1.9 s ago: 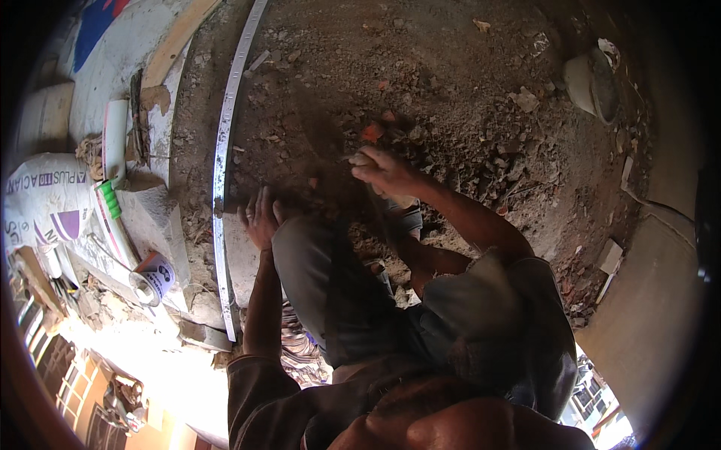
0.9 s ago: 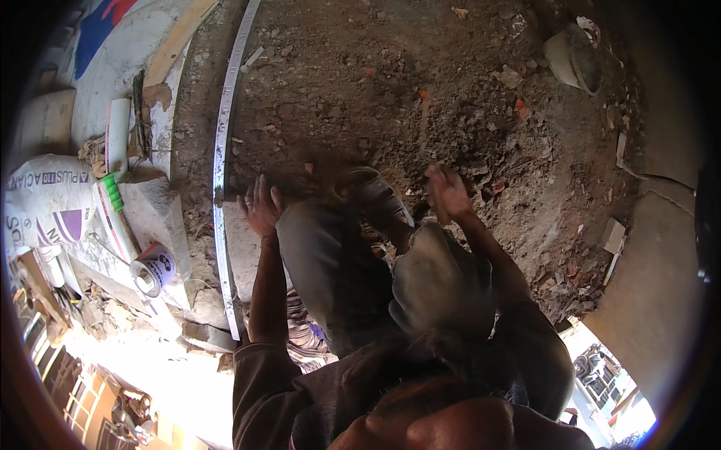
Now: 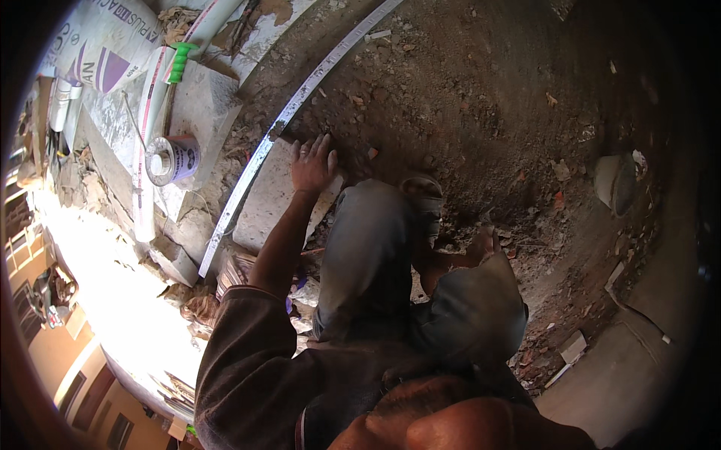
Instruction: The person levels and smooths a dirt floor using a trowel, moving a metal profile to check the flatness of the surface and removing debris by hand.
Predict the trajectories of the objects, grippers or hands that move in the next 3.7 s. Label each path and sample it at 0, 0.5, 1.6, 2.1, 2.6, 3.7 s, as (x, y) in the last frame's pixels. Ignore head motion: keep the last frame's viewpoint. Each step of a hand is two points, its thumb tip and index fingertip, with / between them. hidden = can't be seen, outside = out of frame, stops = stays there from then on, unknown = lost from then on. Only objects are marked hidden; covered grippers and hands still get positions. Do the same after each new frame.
pointed trowel with a wooden handle: (487, 225) (454, 40) (435, 52) (432, 62) (441, 46) (454, 10)
left hand: (334, 153)/(327, 135) (335, 156)/(328, 137) (277, 151)/(263, 128) (276, 142)/(264, 133) (272, 133)/(257, 130) (270, 122)/(260, 131)
right hand: (479, 225)/(481, 221) (449, 67)/(461, 65) (459, 68)/(460, 59) (458, 79)/(460, 70) (464, 69)/(465, 55) (456, 37)/(461, 29)

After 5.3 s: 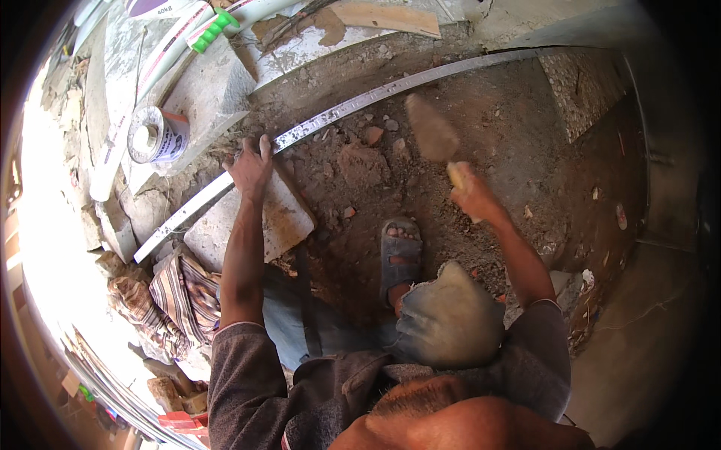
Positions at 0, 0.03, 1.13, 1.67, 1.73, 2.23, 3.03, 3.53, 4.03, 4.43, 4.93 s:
pointed trowel with a wooden handle: (436, 137) (453, 124) (448, 108) (433, 134) (454, 129) (432, 125) (430, 142) (481, 132) (435, 63) (438, 66) (479, 64)
left hand: (265, 137)/(249, 141) (265, 136)/(250, 140) (269, 136)/(254, 137) (265, 138)/(252, 141) (264, 140)/(252, 144) (265, 147)/(252, 148) (261, 152)/(251, 156) (260, 153)/(251, 157) (262, 148)/(256, 153) stops
right hand: (455, 190)/(457, 164) (458, 183)/(462, 159) (448, 143)/(457, 132) (452, 175)/(456, 156) (457, 166)/(464, 149) (451, 166)/(450, 149) (453, 178)/(454, 157) (482, 172)/(491, 158) (465, 79)/(468, 66) (480, 72)/(476, 59) (478, 65)/(473, 50)

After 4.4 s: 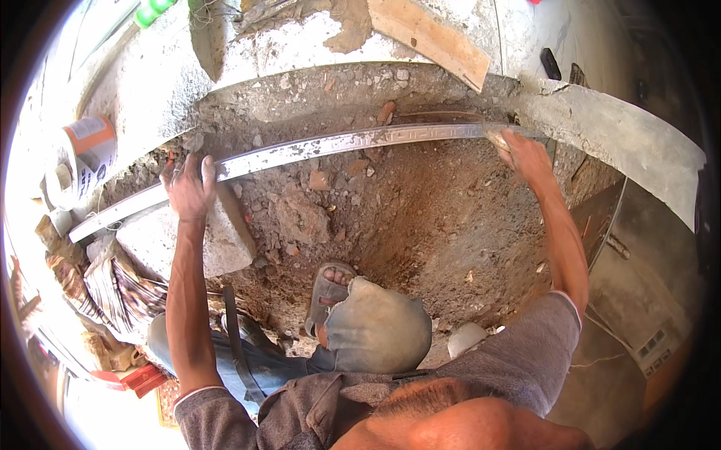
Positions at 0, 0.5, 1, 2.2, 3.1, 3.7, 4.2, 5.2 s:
pointed trowel with a wooden handle: (456, 116) (503, 144) (473, 94) (425, 190) (387, 210) (388, 200) (341, 239) (339, 192)
right hand: (498, 149)/(502, 133) (502, 144)/(506, 126) (506, 131)/(508, 116) (428, 238)/(437, 226) (389, 267)/(401, 249) (391, 261)/(400, 238) (365, 282)/(367, 260) (358, 236)/(368, 221)

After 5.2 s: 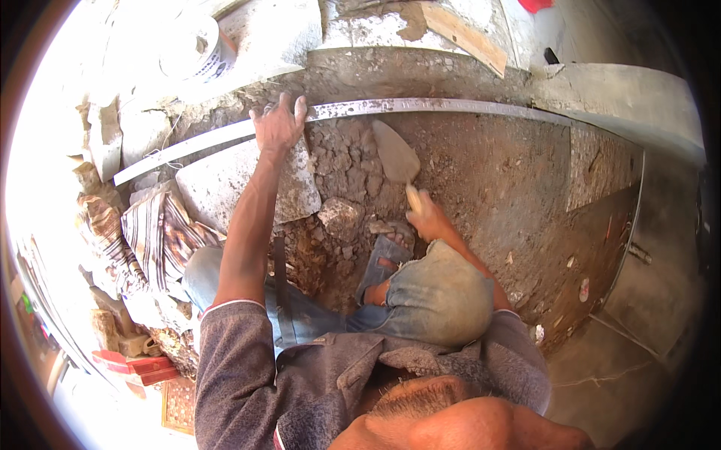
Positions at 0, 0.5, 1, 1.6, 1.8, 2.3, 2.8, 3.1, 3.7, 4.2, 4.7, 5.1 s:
pointed trowel with a wooden handle: (399, 160) (423, 158) (424, 159) (389, 144) (376, 154) (365, 146) (361, 155) (394, 154) (367, 129) (359, 82) (352, 88) (426, 147)
right hand: (416, 200)/(423, 187) (417, 210)/(425, 197) (424, 213)/(429, 195) (408, 189)/(409, 173) (410, 192)/(408, 176) (410, 186)/(406, 173) (411, 193)/(406, 178) (425, 203)/(427, 188) (399, 168)/(399, 150) (415, 105)/(406, 93) (410, 90)/(398, 83) (459, 172)/(457, 155)

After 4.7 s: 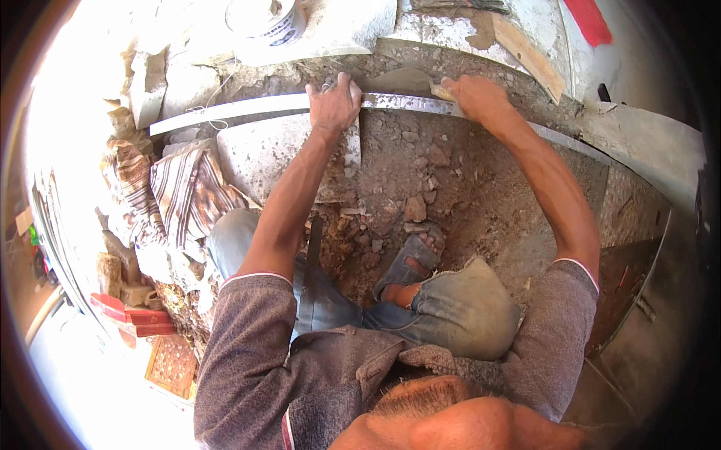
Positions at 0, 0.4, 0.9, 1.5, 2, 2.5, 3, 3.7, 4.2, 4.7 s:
pointed trowel with a wooden handle: (410, 83) (471, 155) (415, 126) (430, 180) (424, 226) (418, 264) (404, 250) (386, 255) (431, 272) (420, 274)
left hand: (352, 86)/(345, 82) (353, 86)/(345, 83) (348, 95)/(338, 83) (403, 368)/(396, 351) (418, 364)/(412, 348) (421, 366)/(414, 356) (425, 367)/(419, 359) (426, 361)/(417, 351) stops
right hand: (467, 96)/(456, 88) (497, 186)/(500, 170) (437, 160)/(439, 146) (453, 213)/(455, 205) (447, 169)/(450, 163) (448, 280)/(448, 268) (430, 269)/(433, 261) (427, 249)/(426, 237) (454, 285)/(456, 269) (433, 192)/(435, 181)

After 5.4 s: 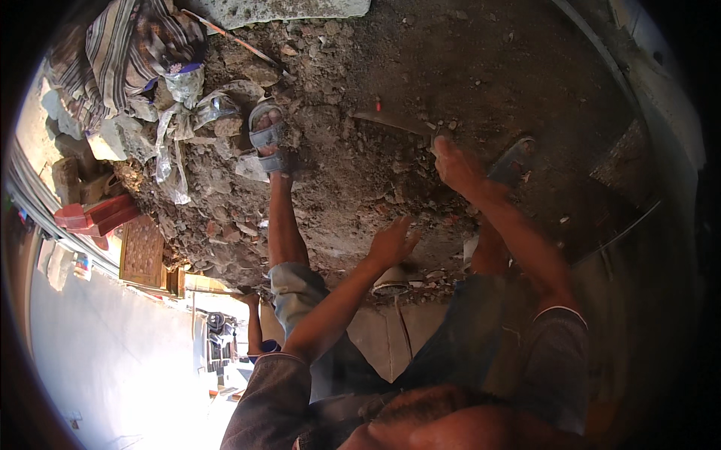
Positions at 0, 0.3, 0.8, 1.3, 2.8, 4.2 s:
pointed trowel with a wooden handle: (400, 124) (361, 38) (474, 40) (549, 99) (561, 143) (471, 35)
right hand: (436, 154)/(436, 138) (401, 87)/(403, 74) (463, 81)/(472, 69) (521, 93)/(534, 82) (562, 125)/(561, 126) (460, 42)/(469, 28)

